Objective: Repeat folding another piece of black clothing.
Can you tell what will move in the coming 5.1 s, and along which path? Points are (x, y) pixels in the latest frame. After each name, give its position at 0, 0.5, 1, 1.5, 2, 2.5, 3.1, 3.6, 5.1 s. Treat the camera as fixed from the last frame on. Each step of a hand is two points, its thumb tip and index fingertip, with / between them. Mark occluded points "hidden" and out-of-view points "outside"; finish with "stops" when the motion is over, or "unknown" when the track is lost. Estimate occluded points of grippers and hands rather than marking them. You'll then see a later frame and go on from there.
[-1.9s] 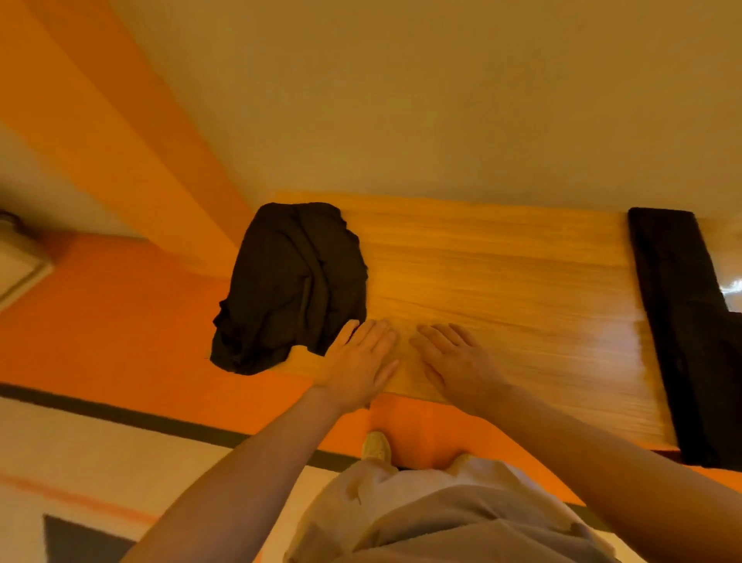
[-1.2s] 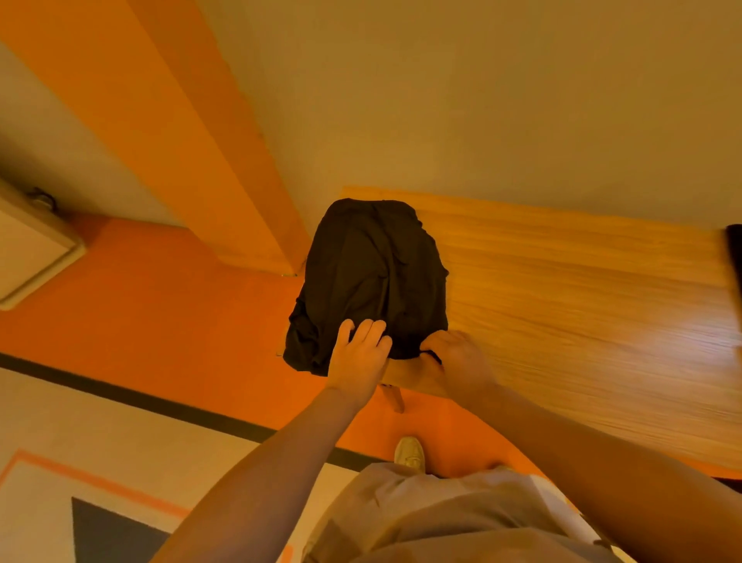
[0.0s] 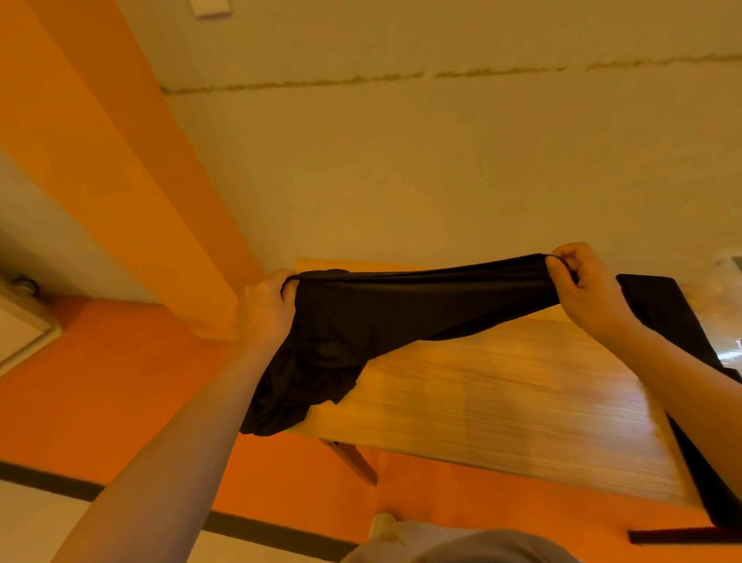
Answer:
black sleeveless top: (371, 316) (472, 267) (549, 158) (590, 48) (528, 277) (513, 370) (507, 369) stops
left hand: (292, 276)/(294, 270) (371, 171)/(377, 173) outside outside (408, 293)/(383, 274) (400, 447)/(386, 426) (426, 363)/(416, 353) (410, 376)/(395, 367) (449, 318)/(442, 297)
right hand: (545, 260)/(547, 258) (695, 187)/(681, 188) outside outside (722, 306)/(711, 301) (648, 453)/(643, 465) (576, 387)/(575, 351) (583, 394)/(592, 373) (547, 332)/(545, 312)

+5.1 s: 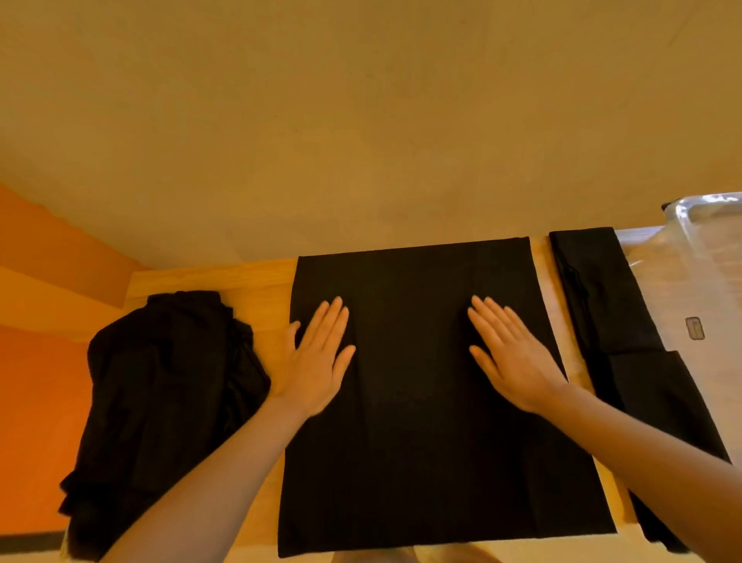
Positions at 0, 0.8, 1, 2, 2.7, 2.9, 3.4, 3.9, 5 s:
black sleeveless top: (427, 392) (428, 377) (428, 387) (435, 388) (464, 446) (464, 470) (437, 388) (421, 323) (430, 398)
left hand: (350, 344)/(340, 307) (354, 462)/(339, 407) (355, 513)/(344, 460) (262, 532)/(269, 514) (260, 556)/(275, 552) outside (269, 382)/(276, 385) (334, 301)/(314, 272) (344, 482)/(328, 433)
right hand: (472, 342)/(469, 305) (526, 453)/(512, 397) (545, 509)/(530, 450) (615, 505)/(609, 490) outside/(715, 527) outside/(691, 528) (614, 346)/(605, 345) (509, 297)/(517, 270) (531, 478)/(528, 428)

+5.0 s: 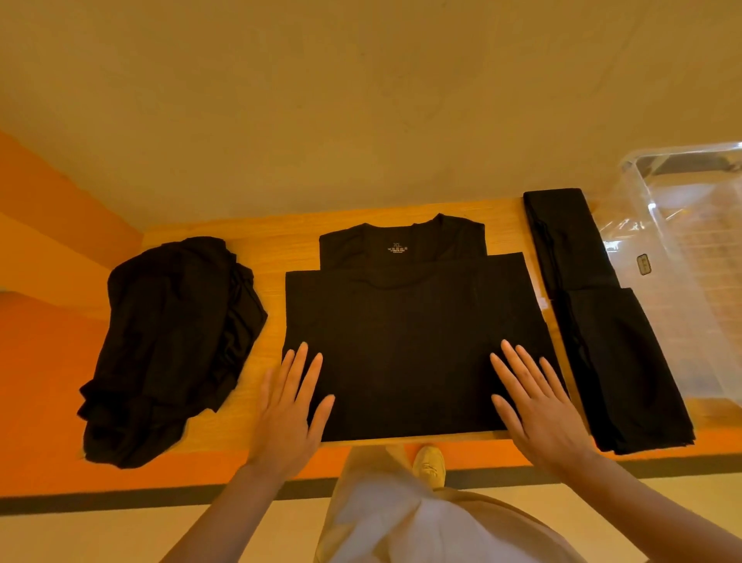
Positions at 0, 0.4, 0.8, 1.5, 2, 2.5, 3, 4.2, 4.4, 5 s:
black sleeveless top: (412, 339) (410, 343) (410, 343) (414, 357) (414, 359) (415, 360) (414, 356) (407, 340) stops
left hand: (329, 395)/(317, 357) (350, 272)/(341, 249) (355, 257)/(338, 228) (366, 294)/(361, 263) (299, 311)/(295, 297) (293, 304)/(292, 293) (271, 304)/(272, 293) (328, 262)/(315, 234) (320, 260)/(306, 234) (315, 346)/(299, 313)
right hand: (495, 394)/(496, 355) (446, 278)/(452, 248) (443, 254)/(460, 223) (453, 288)/(460, 258) (510, 298)/(509, 280) (514, 294)/(515, 285) (542, 288)/(534, 279) (476, 262)/(493, 234) (469, 260)/(486, 231) (490, 342)/(503, 304)

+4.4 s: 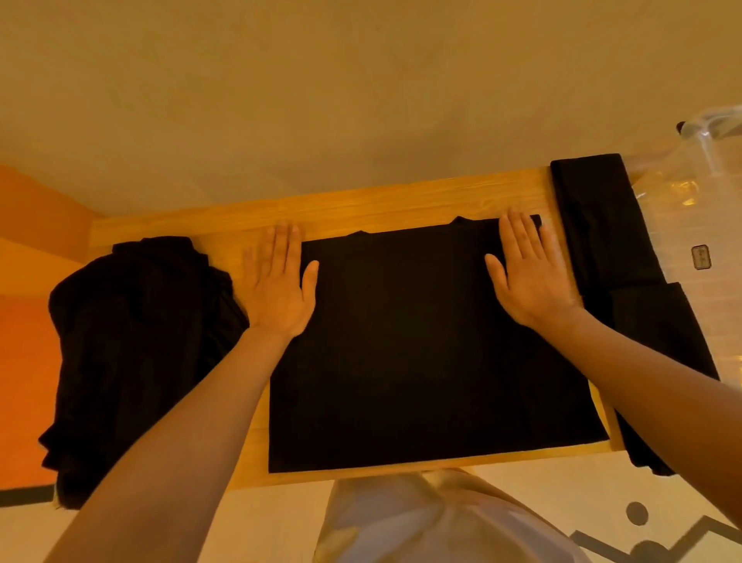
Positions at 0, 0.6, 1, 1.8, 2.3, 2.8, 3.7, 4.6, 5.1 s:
black sleeveless top: (417, 346) (418, 343) (416, 300) (426, 346) (431, 372) (433, 367) (410, 286) (417, 283) (416, 289)
left hand: (311, 261)/(291, 227) (314, 367)/(291, 326) (319, 314)/(294, 279) (342, 483)/(318, 421) (309, 504)/(314, 464) (273, 479)/(279, 458) (247, 254)/(242, 251) (430, 305)/(437, 297) (441, 329)/(435, 333)
right hand: (491, 254)/(510, 216) (517, 355)/(530, 306) (507, 308)/(521, 266) (546, 467)/(542, 403) (585, 471)/(559, 438) (602, 449)/(589, 427) (568, 222)/(567, 212) (438, 301)/(427, 296) (437, 320)/(424, 319)

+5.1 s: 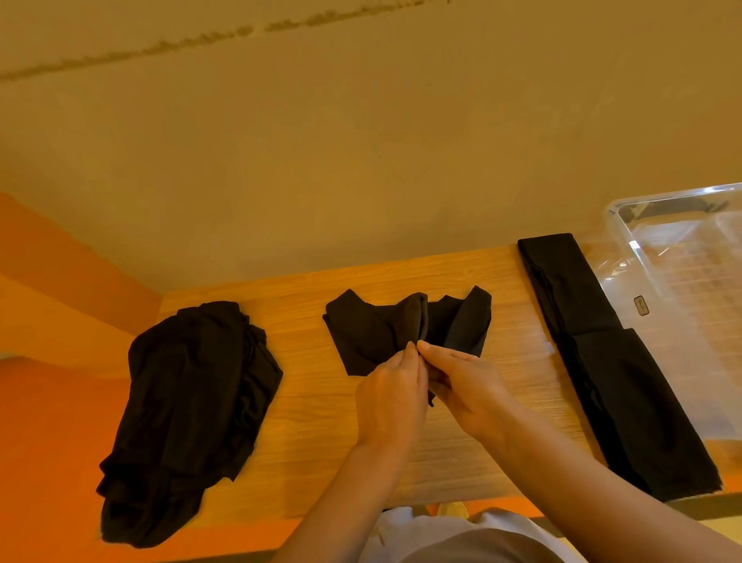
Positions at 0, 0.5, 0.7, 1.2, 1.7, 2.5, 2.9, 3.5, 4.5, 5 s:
black sleeveless top: (408, 330) (410, 332) (414, 336) (420, 350) (421, 341) (417, 289) (419, 304) (413, 311) (374, 187) (378, 296)
left hand: (423, 352)/(422, 360) (423, 362)/(414, 339) (407, 320)/(401, 303) (440, 358)/(423, 324) (404, 313)/(411, 311) (345, 219)/(360, 210) (307, 214)/(304, 226) (239, 217)/(262, 238) (284, 100)/(283, 95) (323, 342)/(324, 332)
right hand: (421, 347)/(412, 348) (418, 352)/(410, 351) (420, 350)/(417, 347) (416, 385)/(413, 374) (414, 391)/(410, 383) (506, 315)/(499, 297) (546, 226)/(532, 206) (581, 185)/(570, 184) (485, 59)/(476, 62) (470, 317)/(457, 307)

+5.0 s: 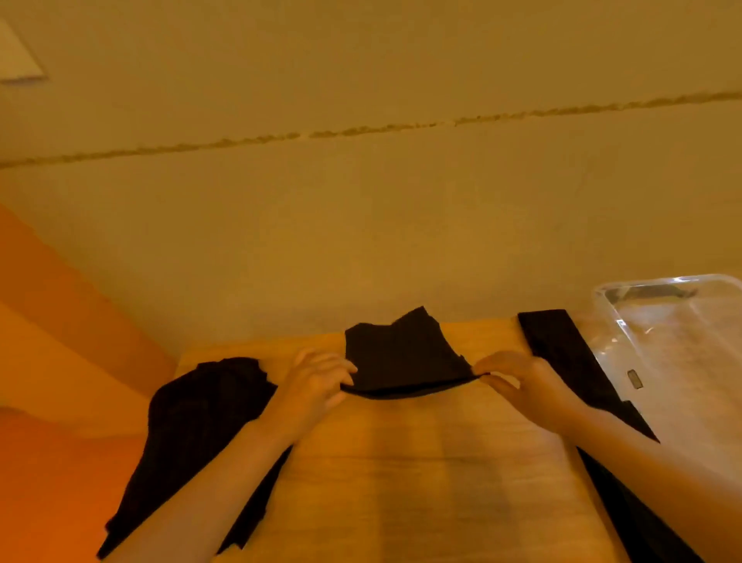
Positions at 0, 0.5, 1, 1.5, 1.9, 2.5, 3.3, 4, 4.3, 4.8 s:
black sleeveless top: (403, 358) (414, 438) (419, 438) (419, 438) (419, 438) (419, 438) (419, 438) (439, 484) (453, 498) (446, 479)
left hand: (347, 400)/(349, 390) (372, 549)/(368, 547) (402, 501)/(393, 460) (397, 529)/(387, 488) (404, 453)/(390, 417) (405, 394)/(392, 364) (393, 481)/(390, 438) outside/(391, 561) outside/(389, 556) (380, 467)/(373, 471)
right hand: (483, 381)/(471, 371) (500, 532)/(489, 528) (442, 489)/(433, 455) (480, 525)/(472, 482) (437, 446)/(441, 410) (417, 391)/(424, 363) (471, 473)/(457, 437) outside/(489, 547) outside/(505, 543) (499, 467)/(500, 474)

